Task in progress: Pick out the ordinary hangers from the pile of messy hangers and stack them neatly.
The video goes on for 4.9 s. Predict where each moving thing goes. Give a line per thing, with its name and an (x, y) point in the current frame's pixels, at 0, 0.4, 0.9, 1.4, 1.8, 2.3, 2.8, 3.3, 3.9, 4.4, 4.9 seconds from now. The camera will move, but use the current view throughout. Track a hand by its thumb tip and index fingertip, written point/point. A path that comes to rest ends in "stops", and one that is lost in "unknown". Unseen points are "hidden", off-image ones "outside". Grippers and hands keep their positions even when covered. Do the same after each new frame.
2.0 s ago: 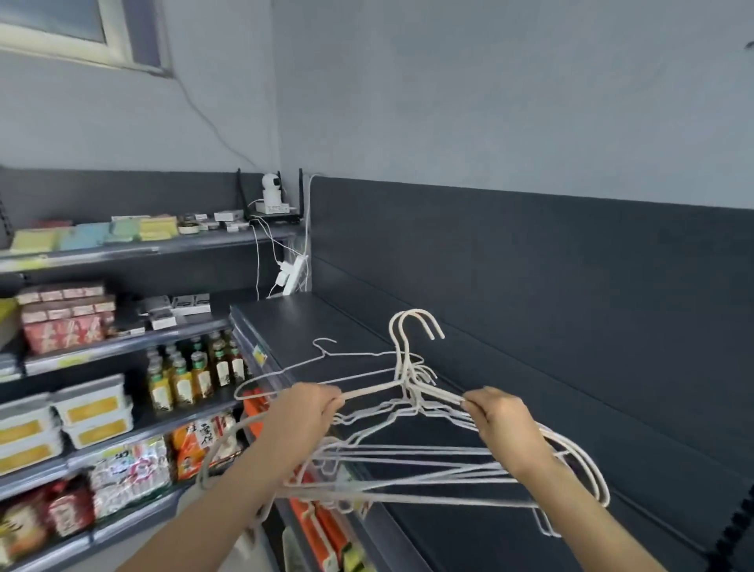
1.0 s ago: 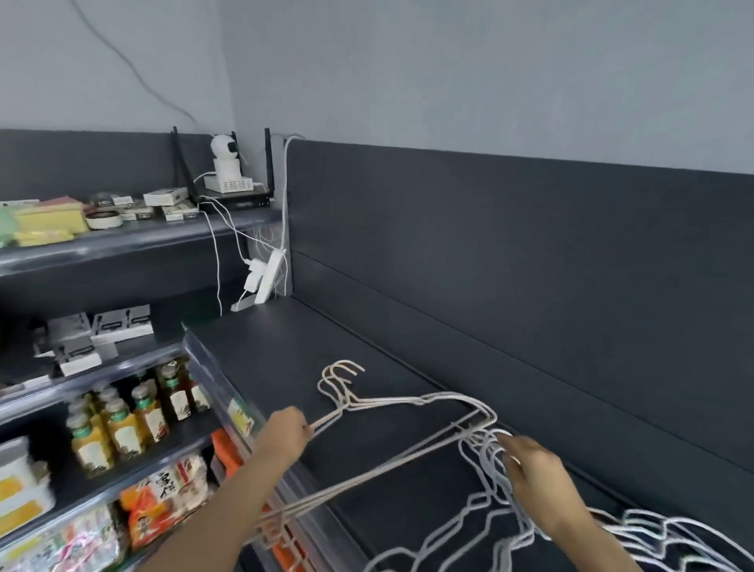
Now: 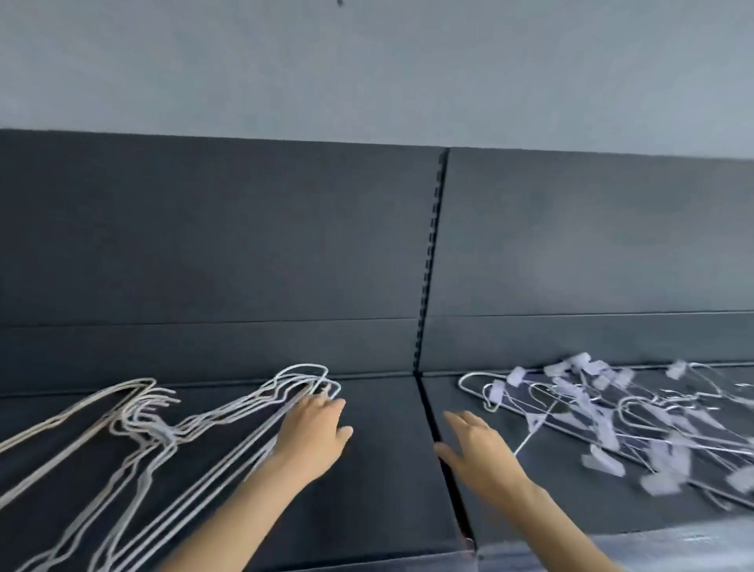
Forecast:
tangle of clip hangers: (624, 413) (624, 413) (624, 413) (624, 413) (640, 428) (640, 431) (657, 428) (650, 432) (645, 430) (654, 424) (667, 422)
left hand: (352, 417)/(344, 396) (546, 466)/(530, 438) (686, 441)/(667, 416) (703, 389)/(691, 379) (670, 388)/(658, 392) (661, 391)/(668, 405) (671, 383)/(667, 388) (649, 397)/(635, 387) (654, 400)/(639, 398) (636, 367)/(618, 351) (645, 364)/(649, 368)
right hand: (433, 434)/(441, 400) (660, 501)/(660, 467) outside outside outside outside outside outside outside outside outside

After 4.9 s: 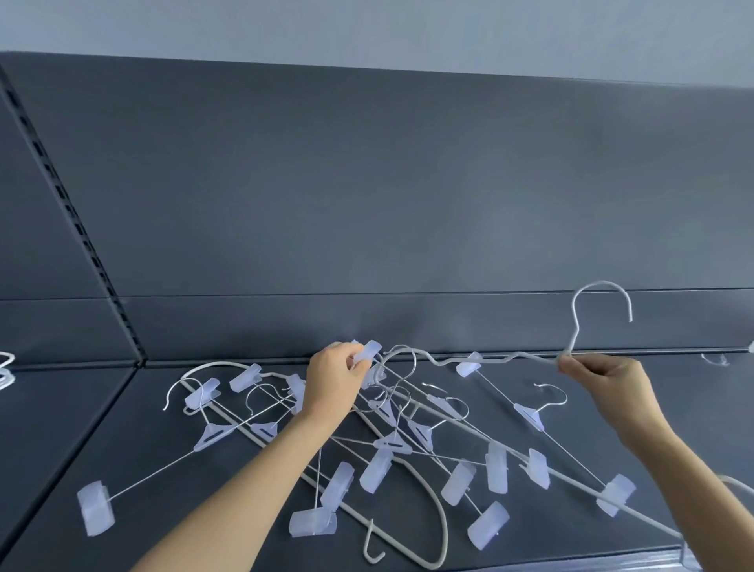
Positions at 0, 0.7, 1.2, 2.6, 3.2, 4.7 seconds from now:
white wire hanger: (551, 421) (555, 409) (550, 412) (522, 416) (528, 396) (522, 402)
tangle of clip hangers: (383, 430) (379, 421) (374, 419) stops
left hand: (360, 359)/(361, 365) (390, 377)/(388, 361) (399, 381)/(388, 369) (383, 403)/(381, 392) (392, 410)/(388, 399) (347, 343)/(347, 334)
right hand: (555, 355)/(551, 359) (567, 347)/(565, 356) (566, 346)/(559, 356) (538, 347)/(534, 369) (547, 332)/(542, 353) (545, 334)/(539, 353)

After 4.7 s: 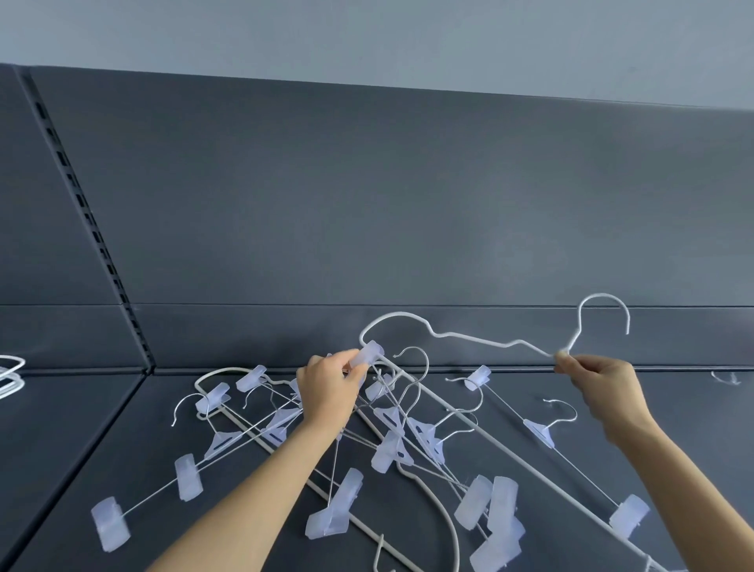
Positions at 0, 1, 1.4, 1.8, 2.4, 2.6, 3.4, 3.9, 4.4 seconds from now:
white wire hanger: (536, 419) (544, 415) (551, 413) (549, 415) (564, 409) (567, 407) (555, 407) stops
left hand: (358, 354)/(357, 345) (319, 394)/(298, 412) (363, 388)/(363, 407) (389, 401)/(395, 414) (394, 397)/(392, 412) (397, 401)/(396, 420) (398, 390)/(402, 404) (386, 398)/(388, 416) (431, 404)/(420, 415)
right hand: (557, 350)/(551, 369) (564, 347)/(561, 366) (564, 343)/(558, 356) (563, 352)/(559, 366) (581, 341)/(576, 358) (583, 340)/(580, 356) (561, 345)/(558, 357) (570, 342)/(566, 359) (572, 339)/(566, 355)

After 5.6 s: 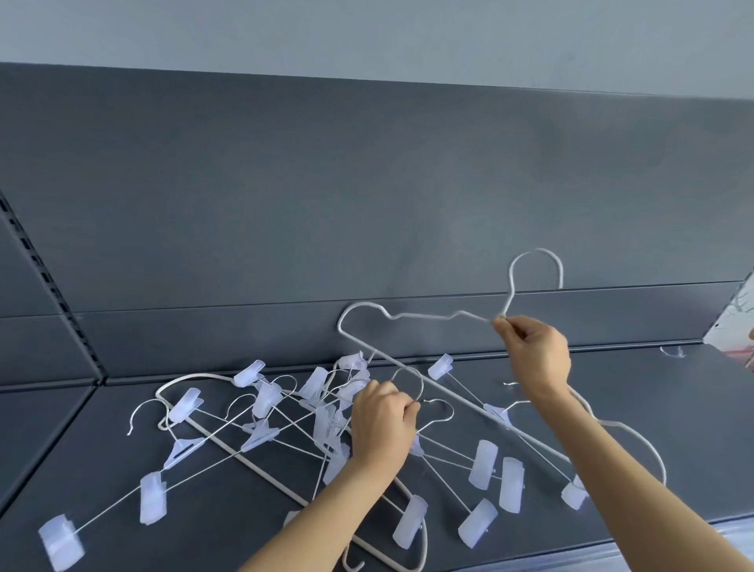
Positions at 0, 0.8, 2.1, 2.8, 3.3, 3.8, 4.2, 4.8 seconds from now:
white wire hanger: (497, 377) (451, 378) outside hidden hidden hidden hidden hidden
single beige hanger: (297, 463) (297, 463) (297, 463) (297, 463) (297, 463) (297, 463) (297, 463) (339, 457)
tangle of clip hangers: (353, 430) (368, 430) (368, 430) (368, 430) (368, 430) (360, 402) (371, 405) (380, 395)
single clip hanger: (183, 452) (183, 452) (183, 452) (183, 452) (183, 452) (176, 415) (163, 403) (65, 469)
left hand: (413, 405)/(409, 417) (361, 450)/(326, 339) outside (76, 443)/(91, 415) (230, 444)/(225, 409) (241, 395)/(244, 406) (241, 424)/(240, 420) (221, 521)/(222, 523)
right hand: (498, 314)/(501, 337) (454, 304)/(459, 331) outside (229, 438)/(240, 413) (313, 516)/(356, 463) (391, 430)/(390, 438) (353, 492)/(355, 493) (403, 439)/(398, 443)

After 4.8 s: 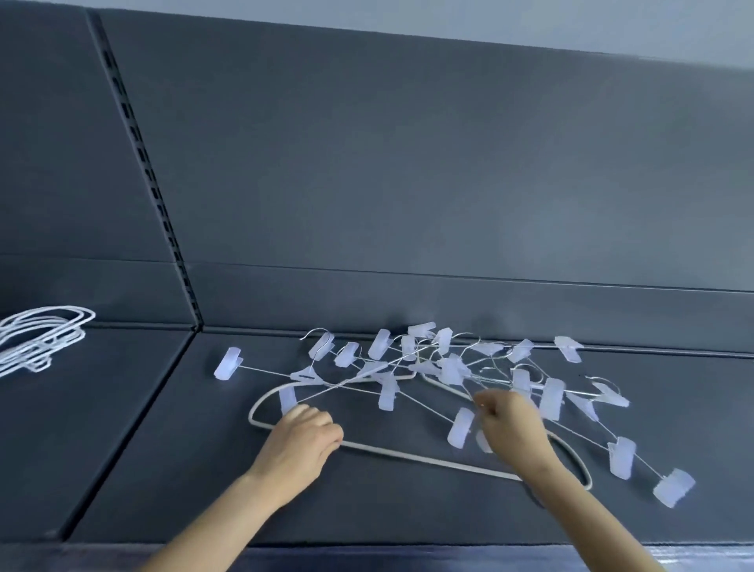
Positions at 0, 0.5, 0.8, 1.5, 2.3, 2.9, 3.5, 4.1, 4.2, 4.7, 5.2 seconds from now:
single beige hanger: (418, 425) (387, 442) (391, 434) (347, 469) (347, 469) (347, 469) (353, 472) (264, 459) (200, 477) (32, 455) (62, 409)
tangle of clip hangers: (465, 372) (444, 365) (439, 350) (495, 385) (494, 393) (535, 399) (560, 420) (560, 420) (560, 420) (560, 420) (444, 426)
single clip hanger: (306, 375) (306, 375) (306, 375) (306, 375) (235, 407) (230, 374) (246, 366) stops
left hand: (315, 467)/(319, 468) (261, 472)/(273, 482) (283, 497)/(300, 487) (244, 480)/(249, 472) (270, 456)/(278, 442) (287, 373)/(298, 385) (293, 412)/(298, 422) (164, 400)/(165, 412) (88, 424)/(92, 433) outside/(20, 413) outside/(15, 380)
right hand: (494, 416)/(497, 419) (497, 403)/(501, 396) (487, 403)/(488, 405) (515, 438)/(512, 447) (477, 434)/(466, 436) (547, 414)/(536, 419) (443, 441)/(445, 437) (385, 386)/(380, 397) (339, 383)/(334, 397) (273, 360)/(269, 351) (334, 414)/(343, 399)

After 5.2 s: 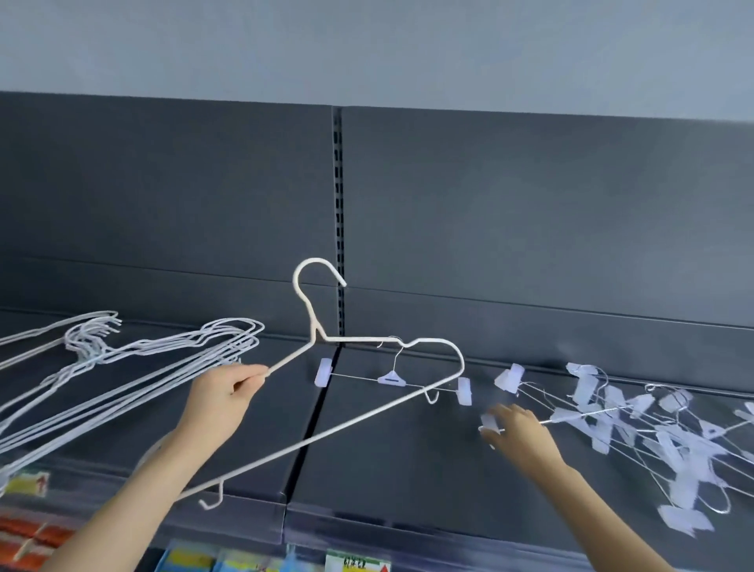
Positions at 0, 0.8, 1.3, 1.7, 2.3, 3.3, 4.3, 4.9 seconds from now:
pair of beige hangers: (41, 339) (41, 339) (41, 339) (41, 339) outside outside outside outside
single beige hanger: (324, 387) (155, 366) outside outside outside outside outside outside
left hand: (257, 375)/(267, 366) (76, 352)/(98, 340) outside outside outside outside outside outside
right hand: (483, 426)/(487, 415) (263, 325)/(264, 296) (21, 320)/(15, 313) outside (8, 336)/(13, 328) outside outside outside

